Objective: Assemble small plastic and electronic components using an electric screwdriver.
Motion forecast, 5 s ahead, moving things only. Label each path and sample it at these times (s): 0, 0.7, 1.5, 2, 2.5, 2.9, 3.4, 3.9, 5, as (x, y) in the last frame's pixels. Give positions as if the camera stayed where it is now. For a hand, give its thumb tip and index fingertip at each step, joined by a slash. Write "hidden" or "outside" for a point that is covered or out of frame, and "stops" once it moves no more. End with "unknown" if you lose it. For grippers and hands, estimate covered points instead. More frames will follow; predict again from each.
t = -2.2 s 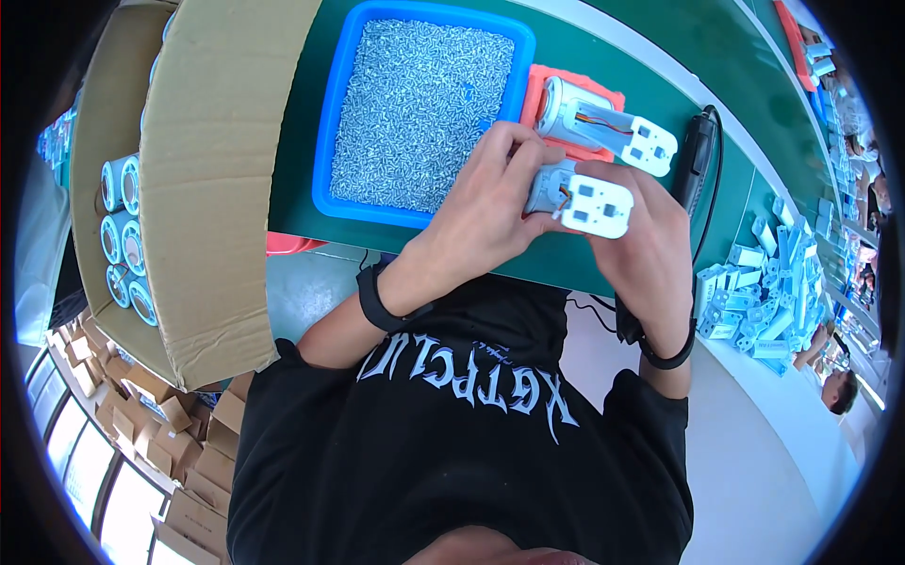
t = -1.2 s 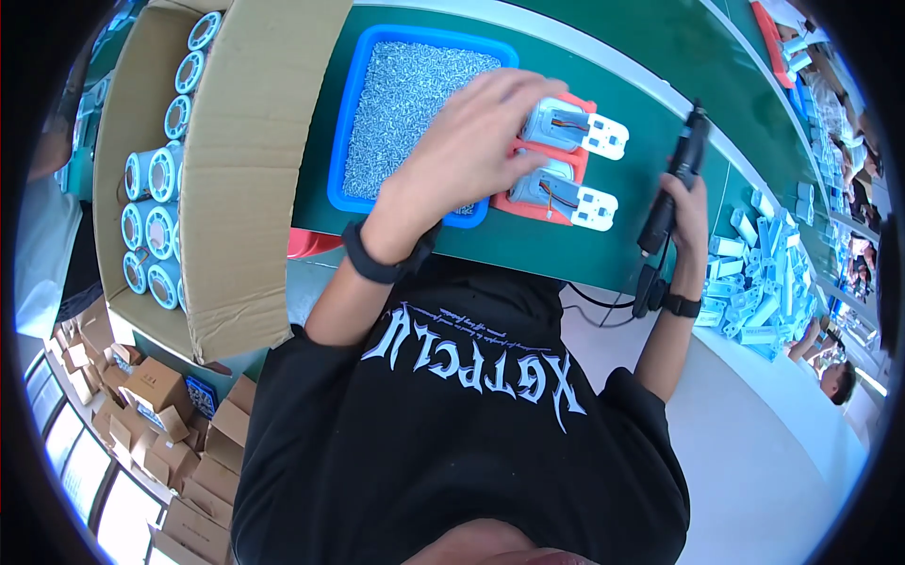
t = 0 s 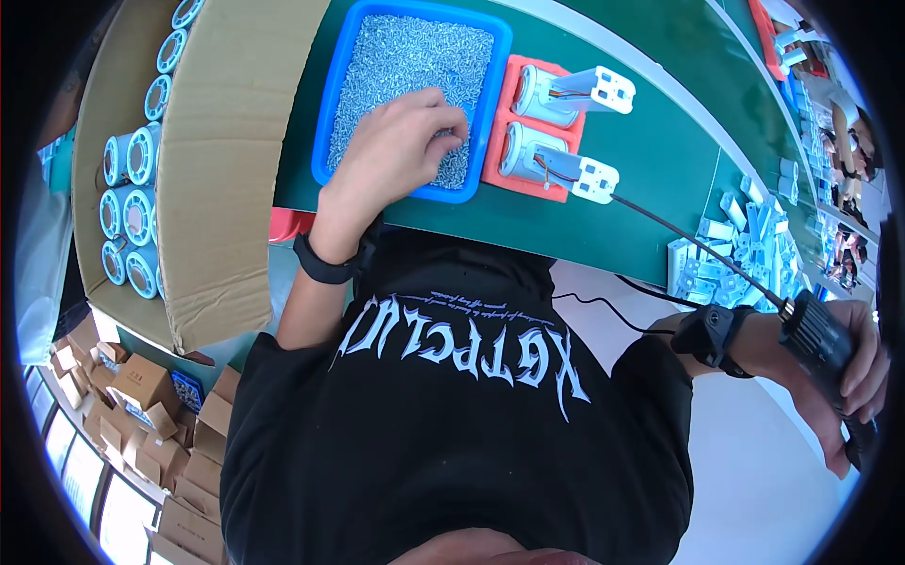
black electric screwdriver: (827, 360) (824, 322) (793, 269) (797, 276) (801, 283) (769, 275) (742, 250) (741, 231) (798, 265)
light blue housing with handle: (554, 162) (554, 162) (566, 167) (568, 164) (564, 167) (561, 165) (561, 165) (572, 173) (560, 162)
left hand: (451, 140)/(453, 136) (529, 163)/(534, 155) (556, 172)/(573, 172) (545, 161)/(563, 154) (538, 168)/(563, 162) (462, 146)/(473, 133) (459, 132)/(455, 128) (536, 164)/(538, 152) (528, 157)/(537, 142)

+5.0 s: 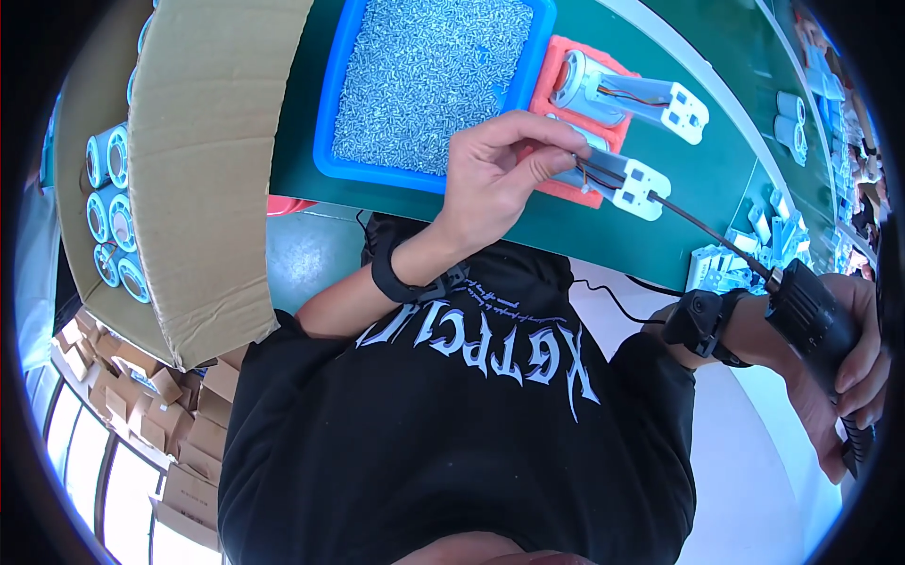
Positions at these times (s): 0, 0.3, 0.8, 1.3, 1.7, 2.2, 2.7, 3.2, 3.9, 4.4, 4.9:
black electric screwdriver: (822, 336) (819, 340) (811, 323) (784, 331) (782, 318) (797, 296) (805, 328) (791, 333) (778, 340) (771, 349) (764, 342)
light blue housing with handle: (602, 169) (603, 171) (605, 170) (606, 172) (611, 176) (613, 171) (612, 175) (597, 171) (597, 171) (603, 187) (607, 189)
left hand: (567, 159)/(579, 145) (572, 165)/(585, 150) (572, 164)/(580, 112) (547, 145)/(555, 128) (566, 153)/(575, 138) (557, 151)/(573, 129) (563, 154)/(585, 142) (484, 131)/(494, 108) (510, 116)/(516, 109) (564, 146)/(580, 135) (569, 147)/(583, 139)

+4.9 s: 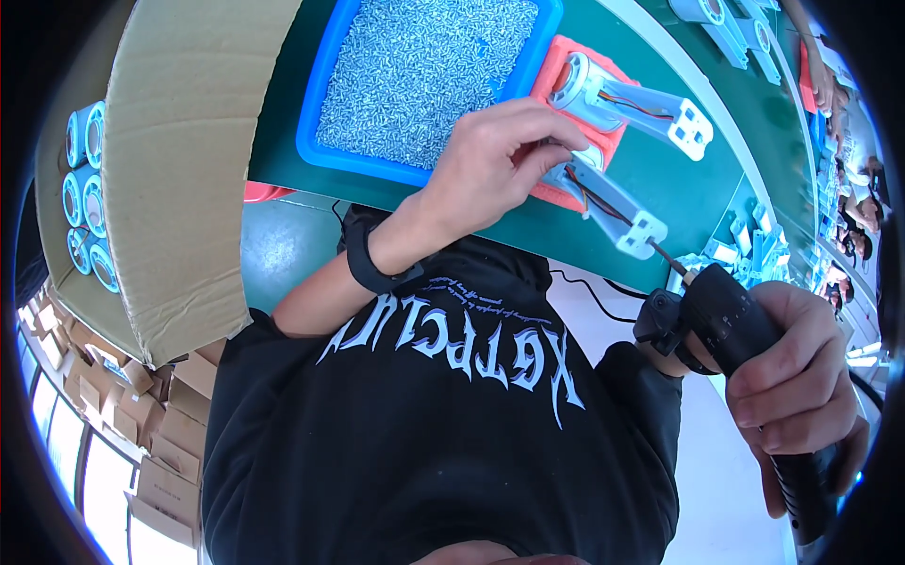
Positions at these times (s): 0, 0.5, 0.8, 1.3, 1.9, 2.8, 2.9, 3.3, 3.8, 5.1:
black electric screwdriver: (752, 356) (789, 372) (796, 387) (817, 391) (823, 350) (832, 352) (833, 343) (819, 334) (806, 321) (818, 332)
light blue housing with handle: (600, 195) (612, 214) (604, 208) (601, 222) stops
light blue housing with handle: (629, 105) (629, 105) (629, 105) (629, 105) (630, 151) (634, 151) (634, 151) (634, 151) (638, 163) (628, 151)
left hand: (563, 149)/(578, 142) (571, 167)/(593, 164) (553, 177)/(583, 175) (551, 183)/(581, 178) (610, 155)/(620, 142) (546, 112)/(558, 98) (487, 106)/(495, 92) (477, 99)/(475, 90) (599, 143)/(621, 130) (607, 151)/(633, 149)

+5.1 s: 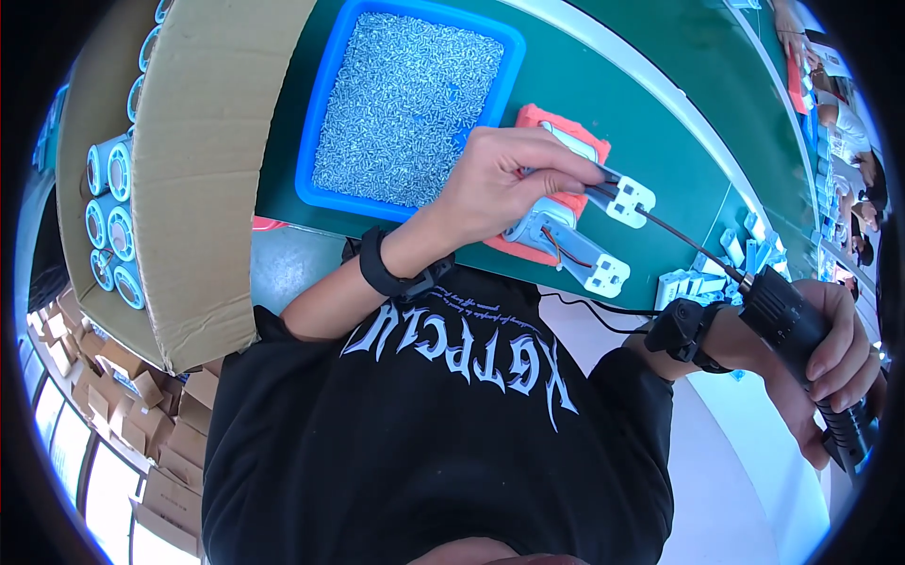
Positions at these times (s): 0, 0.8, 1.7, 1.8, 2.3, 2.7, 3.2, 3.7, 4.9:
black electric screwdriver: (799, 339) (758, 325) (769, 298) (766, 290) (789, 330) (795, 328) (768, 328) (755, 331) (816, 358)
left hand: (570, 178)/(593, 176) (449, 142)/(447, 137) (559, 150)/(572, 138) (560, 155)/(571, 140) (559, 154)/(574, 145) (561, 180)/(583, 173) (561, 185)/(583, 146) (552, 188)/(587, 157) (541, 193)/(571, 150)
right hand: (814, 475)/(846, 424) (750, 495)/(819, 424) (765, 477)/(814, 386) (772, 468)/(818, 377) (798, 480)/(845, 425) (818, 462)/(836, 394) (768, 480)/(797, 412) (764, 467)/(793, 412) (865, 337)/(863, 308)

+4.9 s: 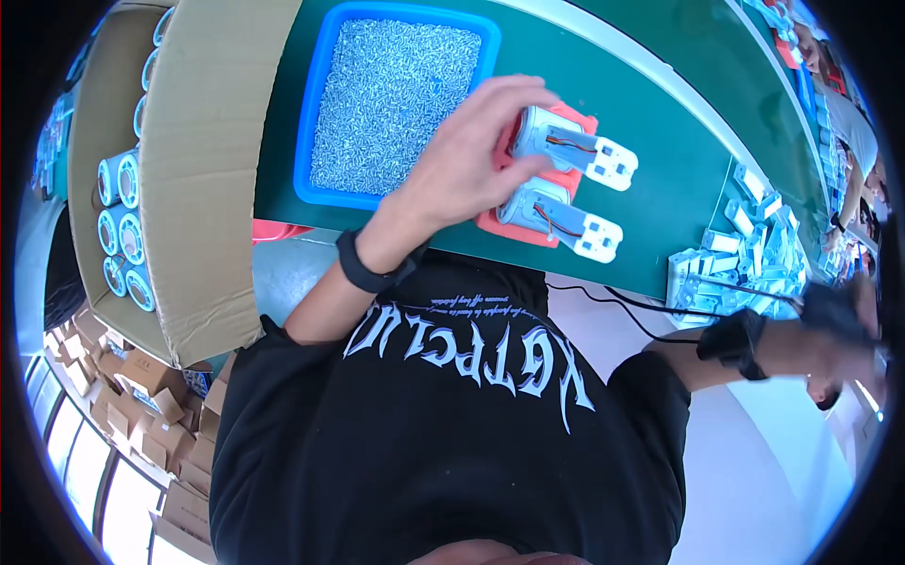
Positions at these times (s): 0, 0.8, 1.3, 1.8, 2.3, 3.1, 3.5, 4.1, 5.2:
black electric screwdriver: (837, 322) (578, 120) (599, 131) (592, 128) (631, 111) (632, 132) (641, 117) (638, 136) (644, 131)
light blue housing with handle: (559, 219) outside outside outside outside outside outside outside hidden
light blue housing with handle: (571, 145) outside outside hidden hidden hidden hidden hidden hidden
left hand: (532, 173)/(555, 126) (507, 69)/(489, 3) outside outside (427, 170)/(385, 92) (443, 311)/(456, 265) (130, 212)/(119, 154) (180, 171)/(176, 110) (227, 502)/(162, 400)

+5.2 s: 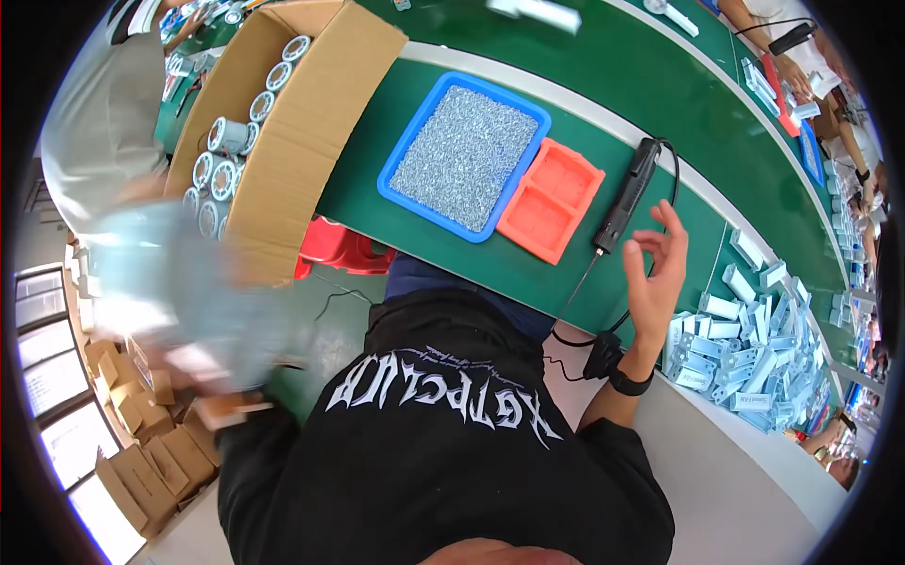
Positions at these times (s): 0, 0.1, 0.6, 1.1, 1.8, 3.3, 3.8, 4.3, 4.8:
light blue cylindrical housing with wires: (212, 304) (408, 306) (510, 229) (509, 191) (533, 219) stops
light blue cylindrical housing with wires: (156, 247) (428, 242) (632, 212) (589, 171) (555, 177) (551, 177) (551, 177) (558, 177) (558, 184)
light blue plastic handle shell: hidden hidden hidden hidden hidden (767, 255) (689, 225) (753, 228) (627, 182)
left hand: (203, 314)/(224, 212) (430, 294)/(432, 205) (521, 204)/(534, 176) (472, 211)/(515, 159) (518, 252)/(539, 207) (504, 242)/(528, 207) (502, 180)/(519, 146) (555, 184)/(569, 170) (565, 163)/(577, 168)
right hand: (617, 244)/(659, 198) (566, 277)/(604, 196) (658, 210)/(641, 182) (584, 185)/(597, 151) (556, 200)/(569, 160) (734, 266)/(747, 254) (683, 242)/(693, 203) (736, 206)/(738, 188) (607, 193)/(629, 157)

